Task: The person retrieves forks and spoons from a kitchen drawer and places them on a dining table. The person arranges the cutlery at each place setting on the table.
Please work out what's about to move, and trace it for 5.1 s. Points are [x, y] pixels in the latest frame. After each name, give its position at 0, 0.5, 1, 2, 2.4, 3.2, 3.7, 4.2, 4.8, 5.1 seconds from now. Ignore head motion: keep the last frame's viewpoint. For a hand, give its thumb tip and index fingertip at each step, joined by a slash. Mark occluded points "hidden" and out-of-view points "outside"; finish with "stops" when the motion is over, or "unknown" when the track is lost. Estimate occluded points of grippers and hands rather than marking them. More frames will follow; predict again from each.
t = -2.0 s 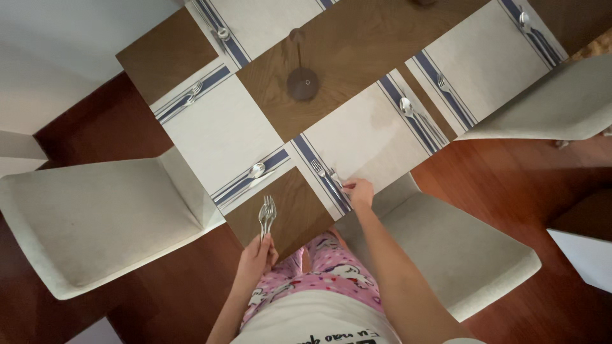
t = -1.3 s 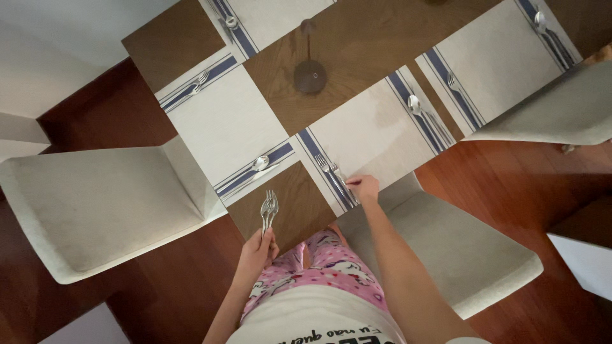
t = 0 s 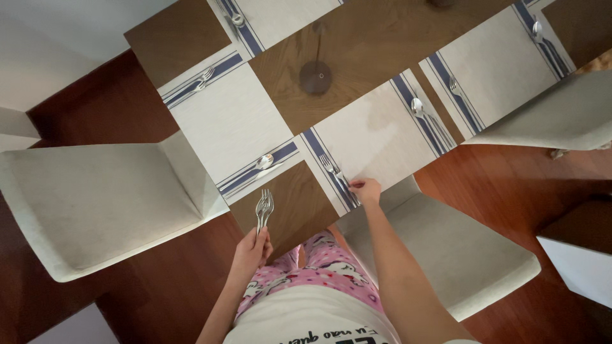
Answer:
small silver fork: [343, 183] [354, 190] stops
small silver fork: hidden hidden hidden hidden hidden outside outside outside [494, 111] [484, 114]
bunch of small silver forks: [263, 211] [261, 207] [309, 230] outside outside outside outside outside outside outside
left hand: [264, 228]/[268, 241] [262, 221]/[264, 237] [312, 233]/[319, 242] outside outside outside outside outside [500, 131]/[491, 130] [491, 132]/[488, 132]
right hand: [348, 190]/[349, 184] [358, 191]/[359, 190] [327, 240]/[319, 232] outside outside outside outside outside outside outside

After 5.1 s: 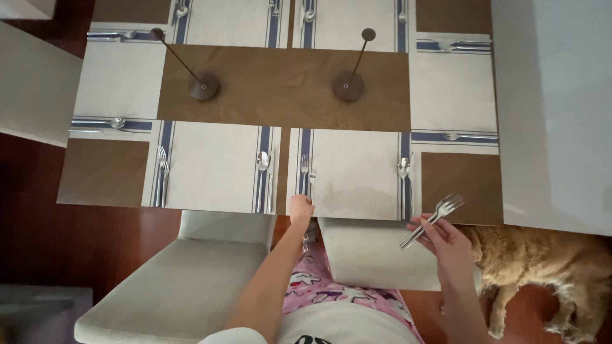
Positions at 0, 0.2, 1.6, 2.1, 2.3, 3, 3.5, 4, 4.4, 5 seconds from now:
bunch of small silver forks: [431, 221] [430, 207] [424, 190] [426, 191] [427, 193] [433, 206] [447, 251] [568, 293] outside [536, 198]
small silver fork: hidden hidden hidden hidden hidden hidden hidden [485, 220] [496, 236] [448, 203]
left hand: [313, 207]/[312, 205] [314, 206]/[313, 202] [296, 211]/[310, 197] [298, 206]/[309, 196] [299, 208]/[311, 196] [398, 211]/[400, 220] [420, 267]/[425, 264] [489, 246]/[486, 244] [505, 266]/[503, 263] [468, 222]/[456, 215]
right hand: [422, 222]/[420, 216] [422, 209]/[418, 203] [416, 195]/[416, 188] [417, 196]/[416, 189] [417, 197]/[417, 190] [418, 205]/[420, 197] [435, 247]/[431, 238] [556, 290]/[548, 277] outside/[610, 274] [527, 213]/[523, 201]

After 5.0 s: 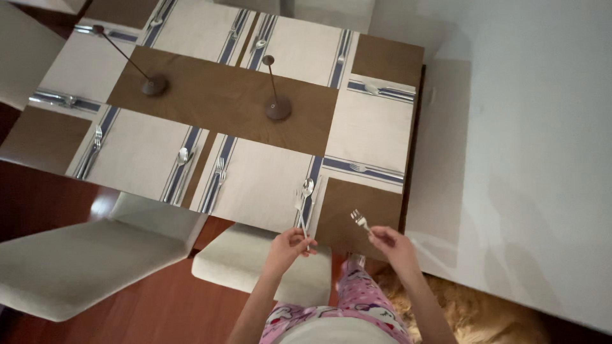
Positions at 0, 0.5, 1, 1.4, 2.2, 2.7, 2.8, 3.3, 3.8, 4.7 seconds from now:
bunch of small silver forks: [367, 227] [385, 165] [379, 161] [380, 162] [380, 160] [382, 161] [382, 161] hidden hidden hidden
small silver fork: [301, 220] [339, 212] [352, 215] [366, 211] [377, 212] [369, 207] [368, 204] [366, 168] [396, 114] [353, 49]
left hand: [312, 241]/[309, 234] [354, 224]/[351, 223] [374, 226]/[370, 226] [387, 224]/[384, 224] [400, 227]/[395, 224] [391, 220]/[388, 219] [391, 218]/[388, 216] [394, 184]/[382, 181] [406, 144]/[401, 142] [350, 116]/[323, 96]
right hand: [368, 243]/[370, 232] [386, 170]/[386, 167] [379, 167]/[378, 165] [380, 169]/[378, 166] [381, 166]/[378, 164] [392, 159]/[392, 160] [394, 166]/[392, 165] [391, 155]/[384, 158] [398, 119]/[392, 116] [358, 49]/[355, 49]

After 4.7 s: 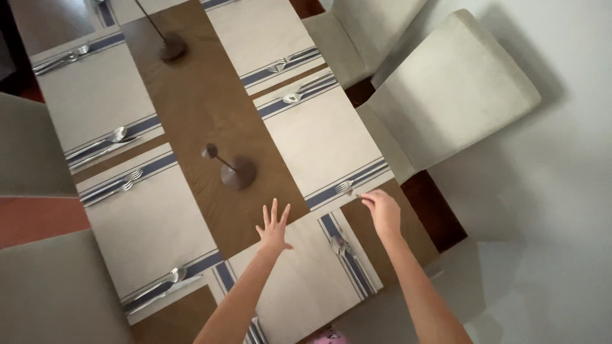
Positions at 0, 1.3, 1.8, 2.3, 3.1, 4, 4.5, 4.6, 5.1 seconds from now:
small silver fork: [360, 195] [360, 169] [366, 171] [366, 171] [366, 171] hidden hidden hidden hidden
left hand: [290, 251]/[289, 206] [292, 252]/[289, 202] [298, 247]/[293, 205] [262, 288]/[262, 278] outside outside outside outside outside
right hand: [361, 201]/[360, 197] [367, 176]/[358, 169] [363, 210]/[364, 202] [328, 261]/[326, 256] outside outside outside outside outside

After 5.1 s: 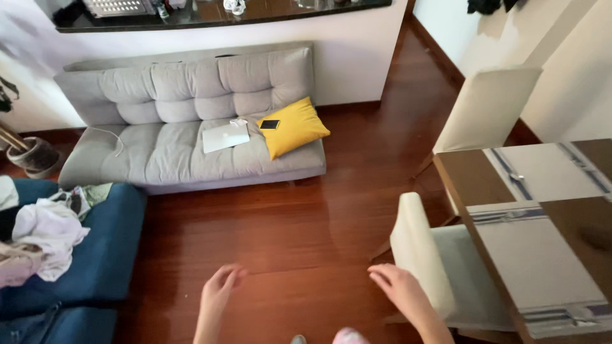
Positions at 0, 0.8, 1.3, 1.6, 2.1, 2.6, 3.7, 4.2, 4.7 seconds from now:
left hand: [236, 272]/[242, 269] [298, 127]/[303, 128] [319, 89]/[322, 89] [367, 46]/[370, 48] [403, 35]/[404, 34] [416, 29]/[418, 31] outside outside outside
right hand: [371, 278]/[368, 271] [383, 119]/[382, 117] [392, 77]/[390, 78] [414, 56]/[413, 57] [456, 31]/[454, 33] [457, 18]/[455, 20] outside outside outside

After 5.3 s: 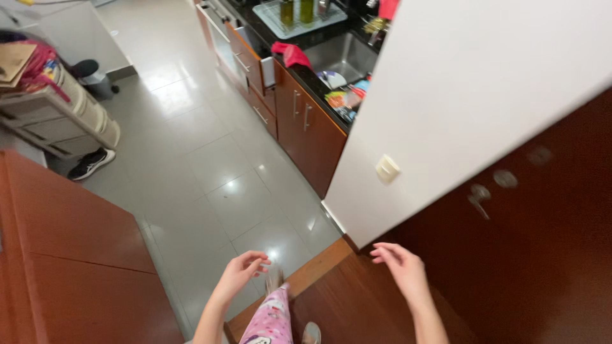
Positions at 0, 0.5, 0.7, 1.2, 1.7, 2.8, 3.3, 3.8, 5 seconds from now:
white cutlery drawer with wooden front: [251, 59] [251, 59] [251, 59] [251, 59] [251, 59] [236, 59] [222, 63] [218, 74] [216, 69]
left hand: [260, 260]/[268, 259] [224, 137]/[232, 139] [213, 113]/[220, 110] [185, 70]/[191, 69] [192, 24]/[199, 26] [182, 15]/[188, 15] [205, 42]/[209, 45] [208, 73]/[200, 78] [207, 70]/[209, 69]
right hand: [380, 250]/[374, 248] [336, 142]/[332, 144] [309, 106]/[307, 105] [274, 54]/[271, 58] [247, 22]/[247, 25] [236, 70]/[236, 72] [216, 73]/[214, 74] [238, 76]/[238, 77] [257, 73]/[259, 71]

